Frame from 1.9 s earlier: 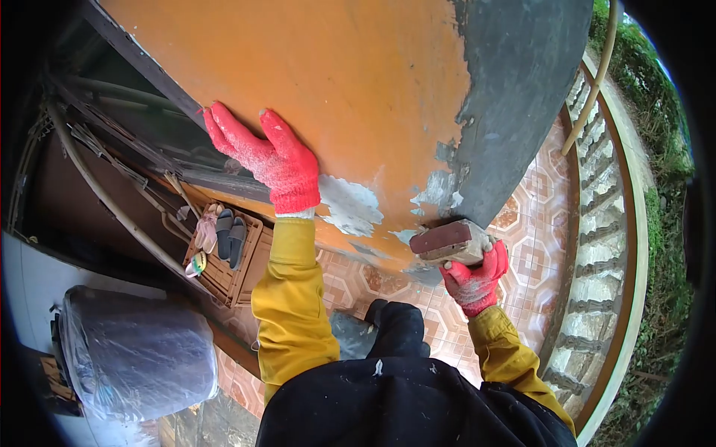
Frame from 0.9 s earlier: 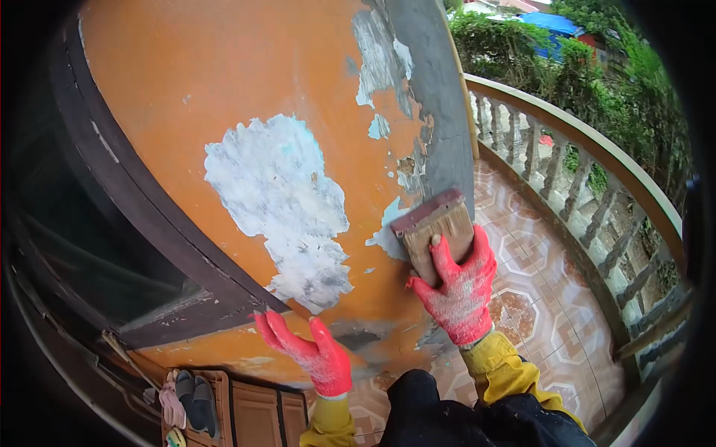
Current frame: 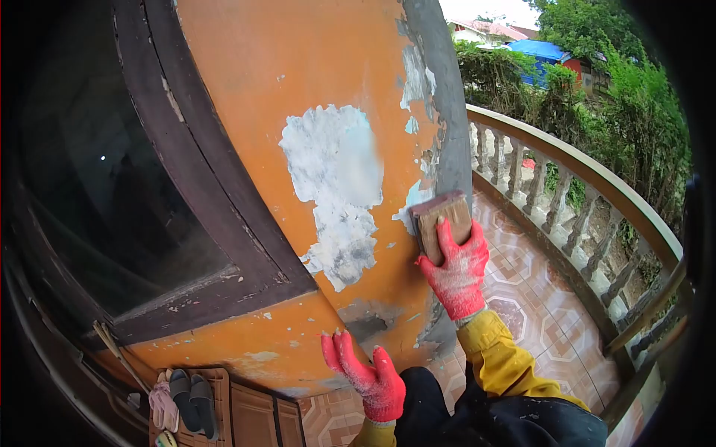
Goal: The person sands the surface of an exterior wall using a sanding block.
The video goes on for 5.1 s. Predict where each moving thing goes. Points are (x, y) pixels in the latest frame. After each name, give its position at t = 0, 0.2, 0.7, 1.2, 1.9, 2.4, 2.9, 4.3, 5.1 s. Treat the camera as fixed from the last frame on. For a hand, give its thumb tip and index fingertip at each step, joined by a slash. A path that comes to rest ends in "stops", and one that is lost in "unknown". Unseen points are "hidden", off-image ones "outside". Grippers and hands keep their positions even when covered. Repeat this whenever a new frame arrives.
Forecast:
wooden sanding block: (443, 228) (432, 200) (425, 180) (385, 99) (364, 243) (348, 206) (345, 203) (334, 218) (346, 284)
left hand: (372, 353)/(341, 333) (391, 342)/(362, 318) (414, 341)/(391, 316) (395, 342)/(369, 321) (404, 292)/(358, 275) (375, 231)/(346, 223) (385, 224)/(340, 200) (369, 229)/(328, 210) (375, 292)/(338, 276)
right hand: (425, 261)/(449, 218) (413, 232)/(429, 187) (406, 222)/(424, 172) (368, 146)/(391, 88) (357, 277)/(352, 236) (357, 234)/(351, 199) (432, 107)/(440, 71) (414, 117)/(427, 82) (418, 115)/(433, 80)

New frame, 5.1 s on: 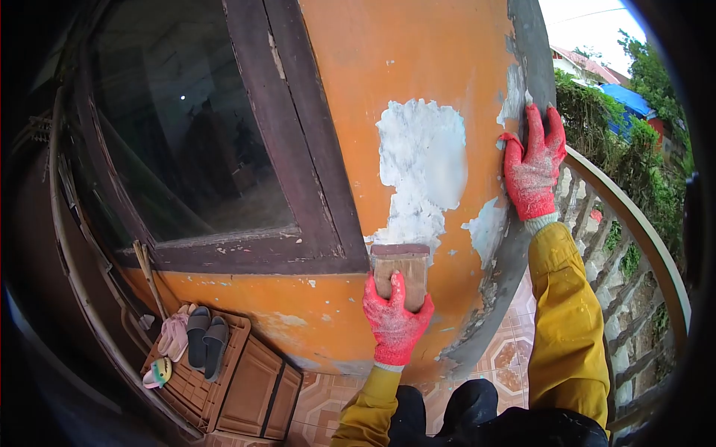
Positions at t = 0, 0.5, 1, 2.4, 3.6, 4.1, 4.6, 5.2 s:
wooden sanding block: (399, 276) (405, 285) (437, 255) (449, 204) (389, 181) (408, 273) (399, 286) (440, 297)
left hand: (423, 293)/(396, 265) (432, 304)/(398, 278) (444, 288)/(421, 257) (397, 337)/(379, 315) (431, 215)/(371, 197) (441, 286)/(392, 278) (437, 299)/(391, 289) (459, 315)/(418, 296)
right hand: (510, 134)/(531, 105) (489, 203)/(509, 169) (438, 292)/(455, 269) (452, 253)/(440, 211) (474, 185)/(478, 142) (484, 154)/(480, 124) (485, 154)/(480, 125) (485, 153)/(486, 124)

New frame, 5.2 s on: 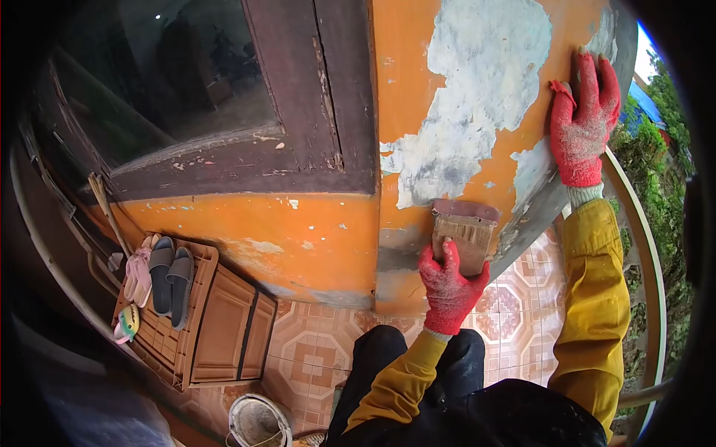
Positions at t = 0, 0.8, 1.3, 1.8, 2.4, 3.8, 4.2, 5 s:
wooden sanding block: (461, 238) (467, 215) (451, 203) (429, 198) (446, 202) (452, 192) (446, 190) (434, 184)
left hand: (477, 262)/(438, 234) (409, 268)/(405, 244) (383, 270)/(368, 250) (379, 275)/(364, 255) (349, 296)/(332, 278) (402, 317)/(382, 294) (383, 316)/(364, 293) (356, 313)/(339, 290)
right hand: (561, 79)/(576, 48) (456, 239)/(458, 223) (423, 221)/(457, 197) (398, 216)/(420, 181) (420, 219)/(435, 189) (430, 202)/(426, 173) (432, 205)/(401, 185) (435, 219)/(412, 185)

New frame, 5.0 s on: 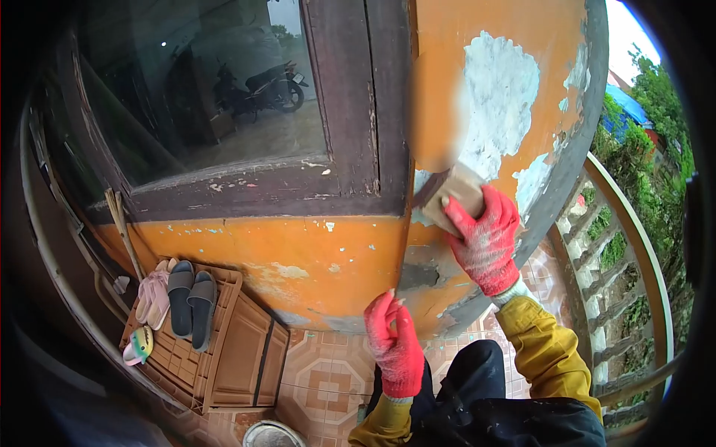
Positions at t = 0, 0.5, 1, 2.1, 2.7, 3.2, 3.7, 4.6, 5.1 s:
wooden sanding block: (456, 201) (459, 152) (492, 127) (470, 128) (453, 208) (459, 234) (456, 241) (445, 237) (436, 231)
left hand: (399, 313)/(384, 294) (413, 315)/(402, 297) (408, 317)/(399, 300) (441, 305)/(431, 286) (435, 326)/(428, 306) (444, 323)/(431, 302) (444, 318)/(431, 296) (432, 321)/(423, 299) (430, 313)/(420, 290)
right hand: (457, 231)/(442, 202) (442, 191)/(458, 142) (471, 167)/(492, 118) (446, 167)/(454, 112) (440, 232)/(428, 211) (450, 255)/(433, 241) (444, 259)/(423, 249) (420, 261)/(427, 228) (414, 257)/(424, 226)

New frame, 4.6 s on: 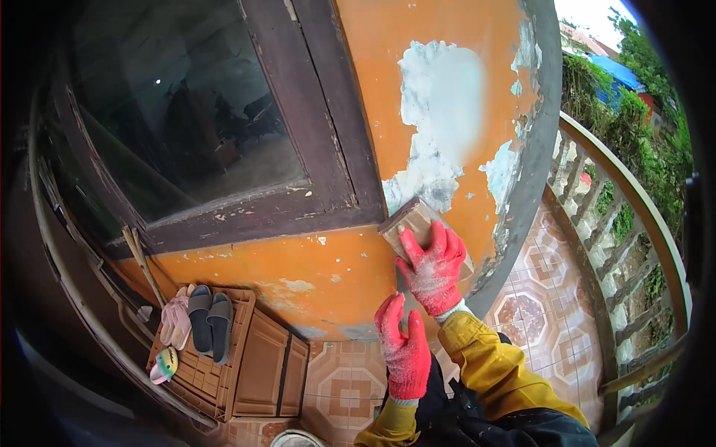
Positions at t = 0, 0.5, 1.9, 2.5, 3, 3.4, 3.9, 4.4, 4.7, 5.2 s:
wooden sanding block: (423, 237) (414, 232) (434, 203) (440, 203) (457, 185) (460, 186) (465, 207) (476, 178) (484, 174) (504, 159)
left hand: (414, 315)/(402, 296) (411, 309)/(399, 288) (449, 221)/(444, 195) (446, 219)/(459, 185) (463, 207)/(476, 171) (465, 212)/(476, 177) (472, 225)/(482, 190) (484, 203)/(491, 168) (494, 196)/(499, 156) (519, 184)/(512, 145)
right hand: (404, 262)/(402, 231) (398, 259)/(399, 230) (525, 86)/(539, 59) (527, 88)/(541, 61) stops

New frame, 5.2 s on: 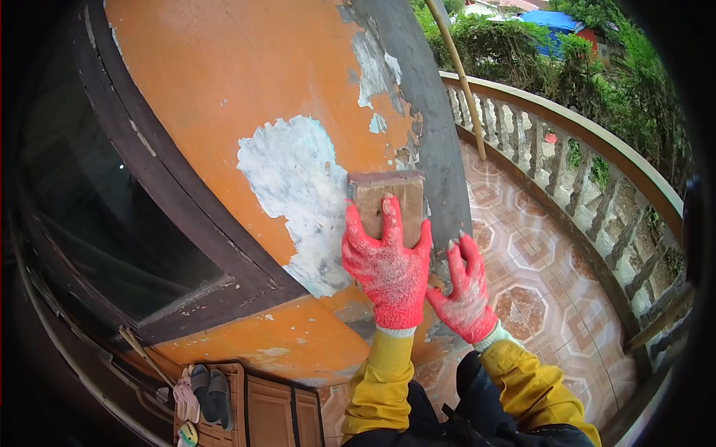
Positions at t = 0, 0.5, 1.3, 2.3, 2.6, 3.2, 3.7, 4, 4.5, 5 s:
wooden sanding block: (386, 212) (408, 205) (425, 232) (424, 231) (425, 235) (419, 207) (429, 235) (400, 125) (397, 168) (405, 194)
left hand: (420, 227)/(386, 197) (390, 260)/(366, 231) (241, 153)/(202, 139) stops
right hand: (431, 281)/(452, 238) (393, 252)/(414, 204) (412, 276)/(423, 229) (405, 273)/(422, 217) (408, 275)/(424, 222) (398, 253)/(422, 190) (409, 275)/(429, 221) (373, 167)/(410, 98) (368, 207)/(407, 153) (376, 229)/(417, 180)

